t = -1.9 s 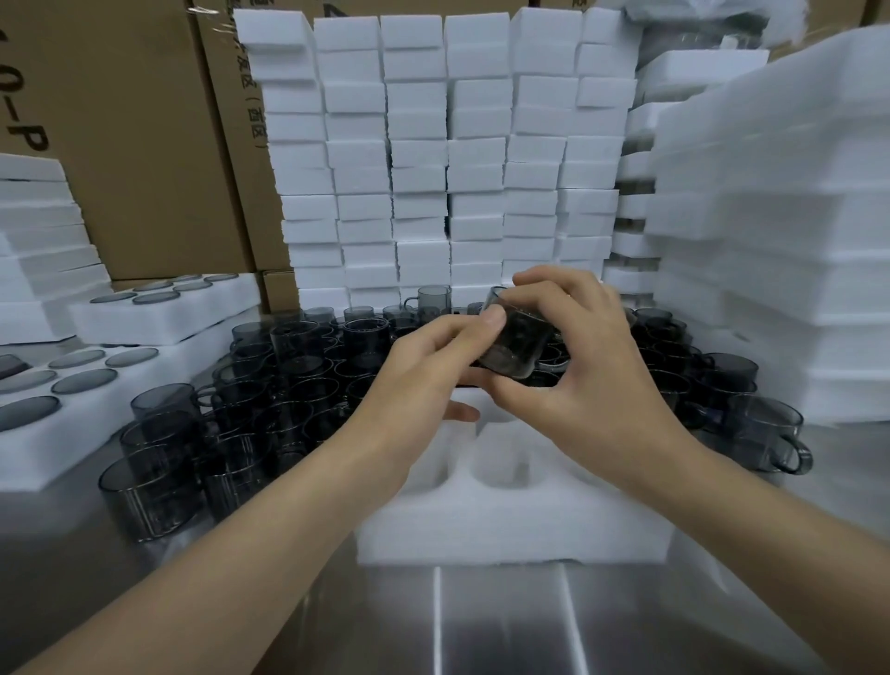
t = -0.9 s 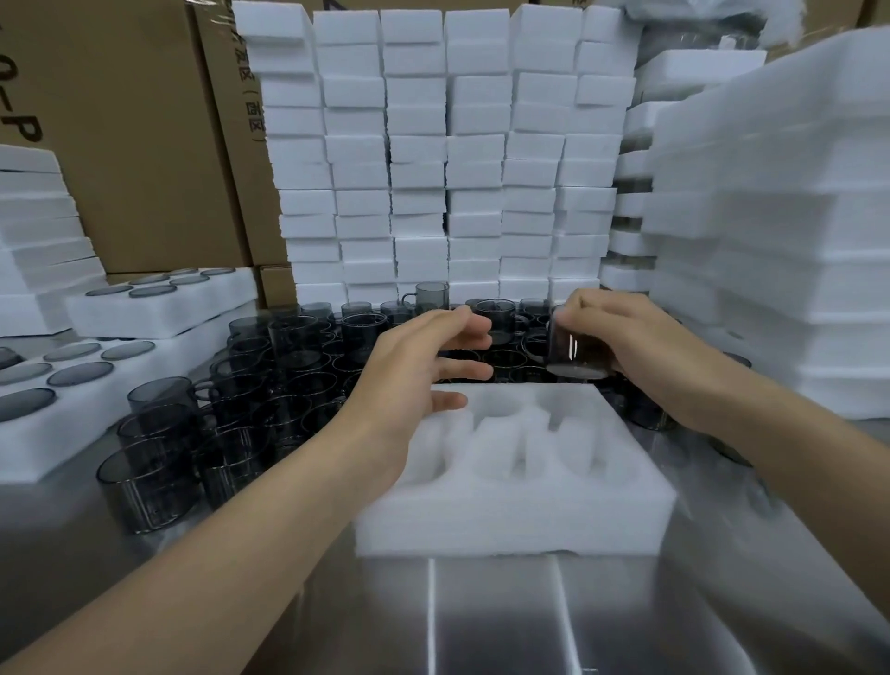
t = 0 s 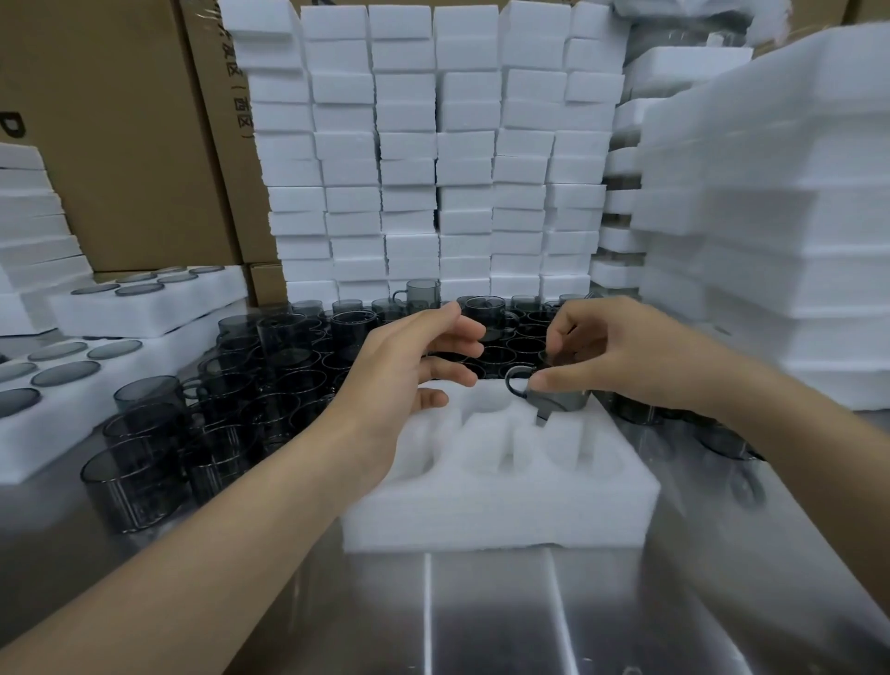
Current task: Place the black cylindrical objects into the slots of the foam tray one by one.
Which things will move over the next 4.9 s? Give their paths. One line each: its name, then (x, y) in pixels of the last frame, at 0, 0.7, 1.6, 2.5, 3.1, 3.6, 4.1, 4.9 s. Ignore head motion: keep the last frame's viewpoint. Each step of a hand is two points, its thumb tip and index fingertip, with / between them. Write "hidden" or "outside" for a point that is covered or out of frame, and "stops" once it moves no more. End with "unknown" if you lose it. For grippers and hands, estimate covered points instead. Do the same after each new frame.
smoky black glass cup: hidden hidden (635, 392) (484, 345) (503, 304) (442, 346) (510, 289) (491, 271)
left hand: (452, 309)/(483, 337) (456, 307)/(483, 338) (452, 309)/(484, 342) (467, 284)/(501, 316) (483, 311)/(486, 291) (448, 342)/(478, 305) (488, 330)/(480, 253) (434, 288)/(457, 314)
right hand: (529, 387)/(547, 361) (531, 354)/(503, 339) (604, 356)/(649, 382) (457, 364)/(477, 297) (476, 348)/(511, 265) (458, 384)/(440, 289) (484, 330)/(530, 257) (490, 328)/(522, 232)

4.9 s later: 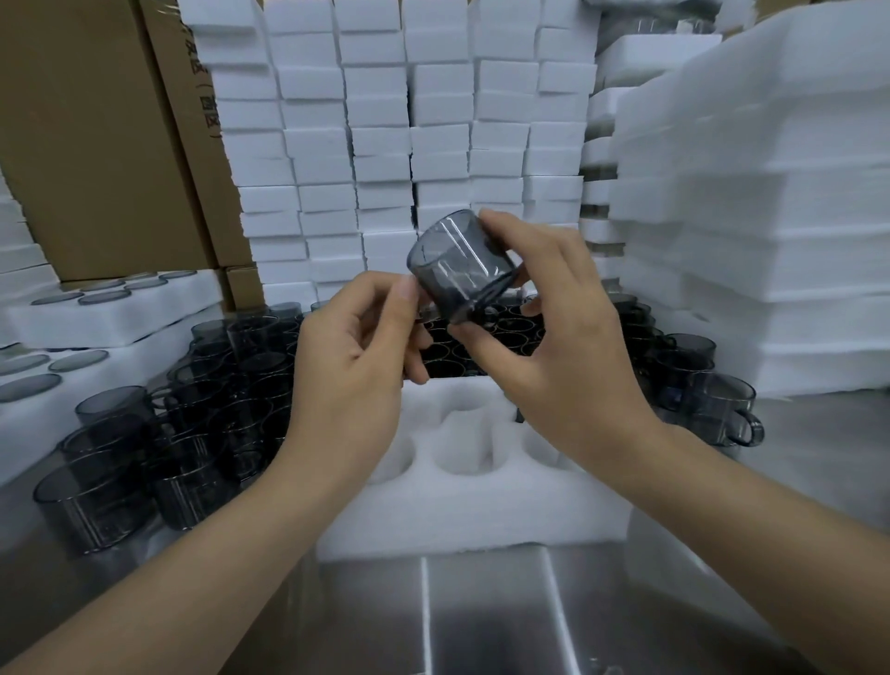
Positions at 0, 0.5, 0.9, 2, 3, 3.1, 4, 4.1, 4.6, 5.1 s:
smoky black glass cup: (460, 264) (447, 299) (446, 294) (454, 317) (467, 332) (463, 337) (459, 374) (456, 376) (462, 389) (463, 395)
left hand: (402, 284)/(427, 310) (391, 305)/(416, 354) (384, 274)/(410, 361) (379, 291)/(418, 307) (447, 296)/(468, 320) (456, 320)/(450, 294) (434, 349)/(440, 336) (441, 357)/(441, 339) (450, 381)/(457, 373) (458, 394)/(461, 366)
right hand: (463, 323)/(490, 223) (435, 334)/(466, 257) (429, 345)/(461, 262) (442, 354)/(462, 281) (452, 364)/(450, 307) (452, 370)/(443, 310) (493, 390)/(482, 392) (489, 389)/(481, 396) (469, 397)/(450, 362) (507, 342)/(480, 332)

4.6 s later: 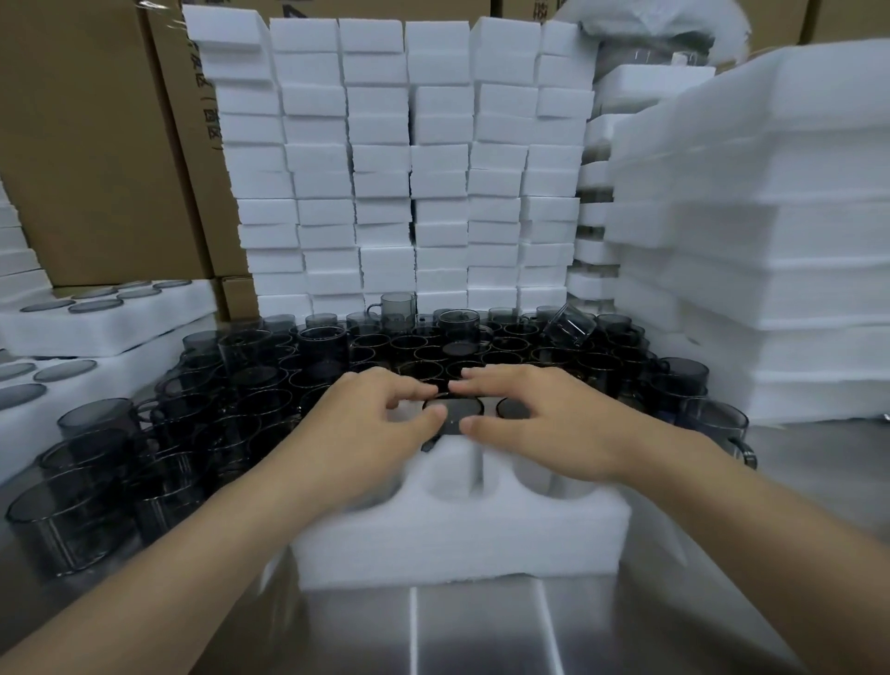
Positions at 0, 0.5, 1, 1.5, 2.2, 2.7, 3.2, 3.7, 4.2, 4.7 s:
smoky black glass cup: hidden hidden hidden (515, 368) (428, 342) (458, 325) (442, 314) (455, 320) (446, 318) (484, 330)
left hand: (442, 402)/(450, 394) (450, 416)/(454, 386) (451, 419)/(460, 394) (453, 416)/(459, 385) (450, 376)/(433, 323) (452, 380)/(439, 283) (448, 361)/(426, 276) (425, 301)/(481, 363) (422, 307)/(474, 351) (426, 325)/(463, 335)
right hand: (460, 419)/(443, 383) (500, 364)/(474, 352) (559, 389)/(504, 372) (536, 375)/(523, 373) (444, 369)/(451, 340) (466, 357)/(458, 300) (462, 359)/(451, 273) (449, 355)/(474, 261) (452, 357)/(459, 286) (463, 359)/(474, 306)

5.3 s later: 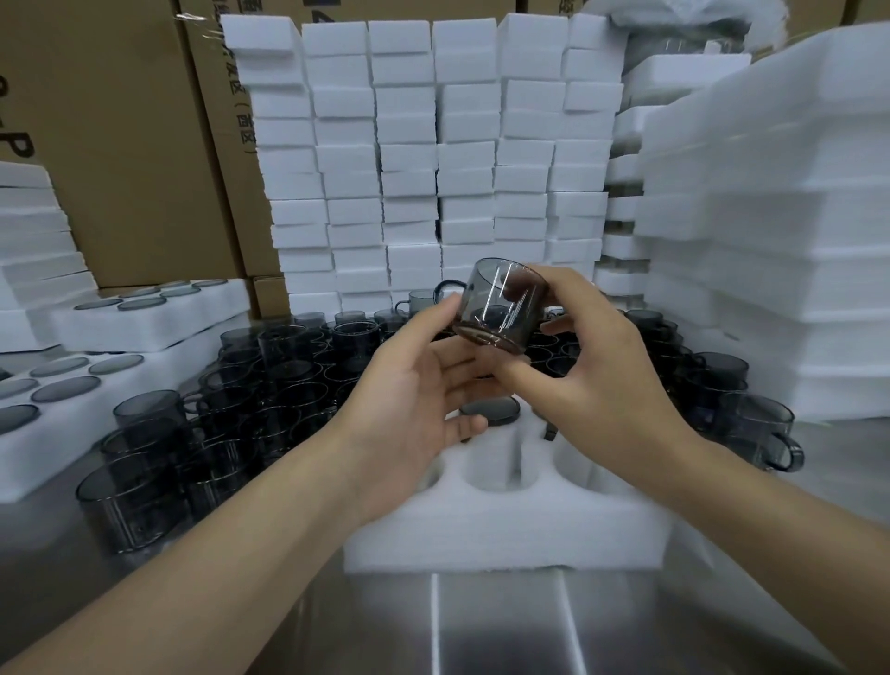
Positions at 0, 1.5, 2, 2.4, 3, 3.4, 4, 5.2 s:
smoky black glass cup: (499, 305) (459, 355) (455, 365) (445, 377) (413, 393) (421, 394) hidden hidden
left hand: (460, 299)/(520, 345) (470, 356)/(461, 317) (453, 368)/(465, 321) (488, 377)/(472, 328) (442, 386)/(436, 345) (451, 405)/(450, 382) (480, 423)/(473, 370) (480, 399)/(421, 425)
right hand: (491, 353)/(506, 284) (479, 394)/(466, 314) (468, 403)/(462, 342) (468, 402)/(459, 346) (482, 392)/(462, 345) (481, 395)/(461, 353) (477, 399)/(462, 365) (507, 337)/(504, 330)

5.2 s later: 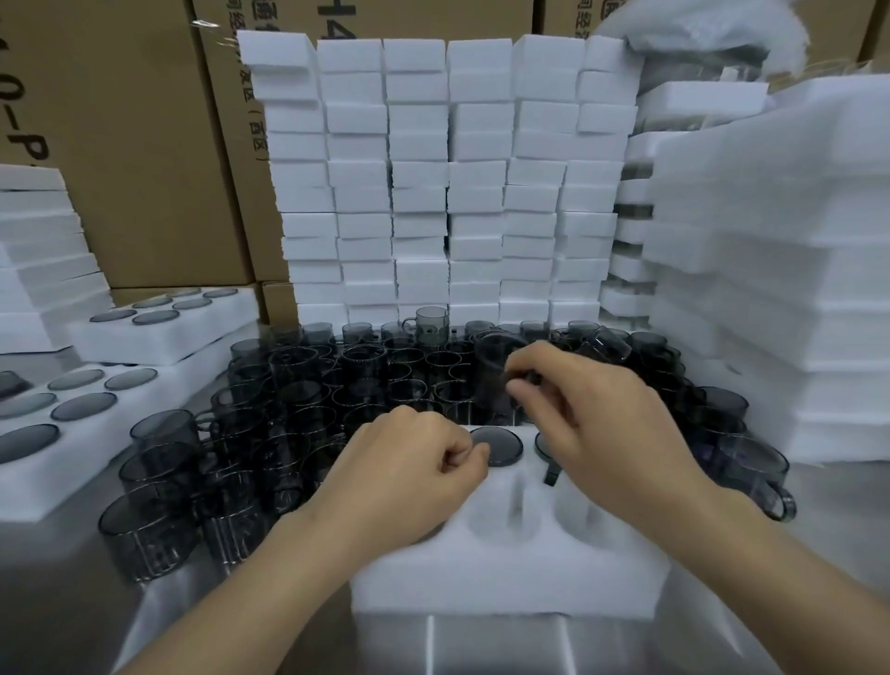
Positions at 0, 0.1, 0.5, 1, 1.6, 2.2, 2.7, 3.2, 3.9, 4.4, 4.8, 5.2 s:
smoky black glass cup: (499, 370) (481, 386) (484, 373) (480, 375) (496, 363) (489, 370) (506, 376) (496, 365) (498, 332) (489, 340) (493, 341) (506, 343)
left hand: (484, 441)/(427, 465) (476, 433)/(424, 457) (490, 422)/(470, 351) (486, 421)/(462, 355) (520, 461)/(481, 324) (467, 408)/(477, 310) (465, 411)/(479, 323) (463, 401)/(461, 316) (482, 380)/(433, 289) (425, 351)/(430, 298) (430, 352)/(436, 298) (460, 365)/(466, 321)
right hand: (512, 387)/(510, 379) (501, 403)/(490, 398) (503, 394)/(497, 398) (488, 404)/(506, 345) (492, 404)/(516, 356) (500, 411)/(502, 319) (483, 413)/(528, 335) (500, 409)/(519, 322) (504, 400)/(527, 290) (504, 356)/(488, 355) (510, 352)/(484, 383) (495, 380)/(519, 332)

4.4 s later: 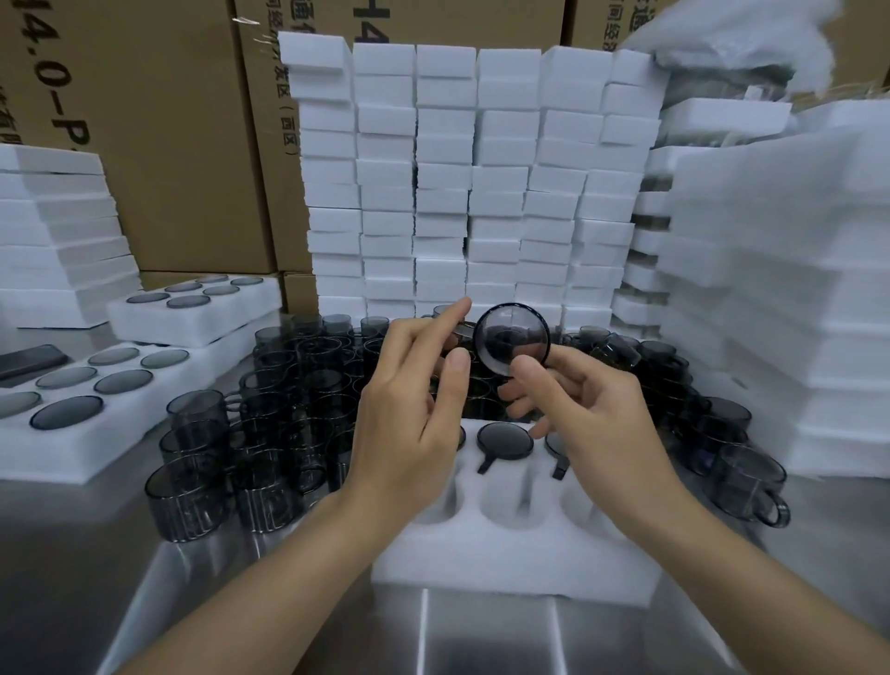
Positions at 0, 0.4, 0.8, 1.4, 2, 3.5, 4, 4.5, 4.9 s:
smoky black glass cup: (510, 341) (514, 343) (525, 345) (549, 374) (532, 365) (544, 405) (554, 428) (610, 486) (605, 493)
left hand: (451, 348)/(457, 299) (456, 349)/(463, 300) (482, 363)/(488, 322) (524, 371)/(541, 363) (484, 343)/(536, 365) (530, 413)/(537, 399) (562, 446)/(552, 412) (631, 528)/(612, 444) (627, 527)/(605, 446)
right hand: (525, 357)/(508, 356) (531, 353)/(503, 381) (513, 379)/(537, 335) (504, 405)/(523, 355) (519, 405)/(534, 368) (555, 335)/(531, 373) (581, 312)/(547, 378) (591, 322)/(565, 381) (555, 362)/(553, 409)

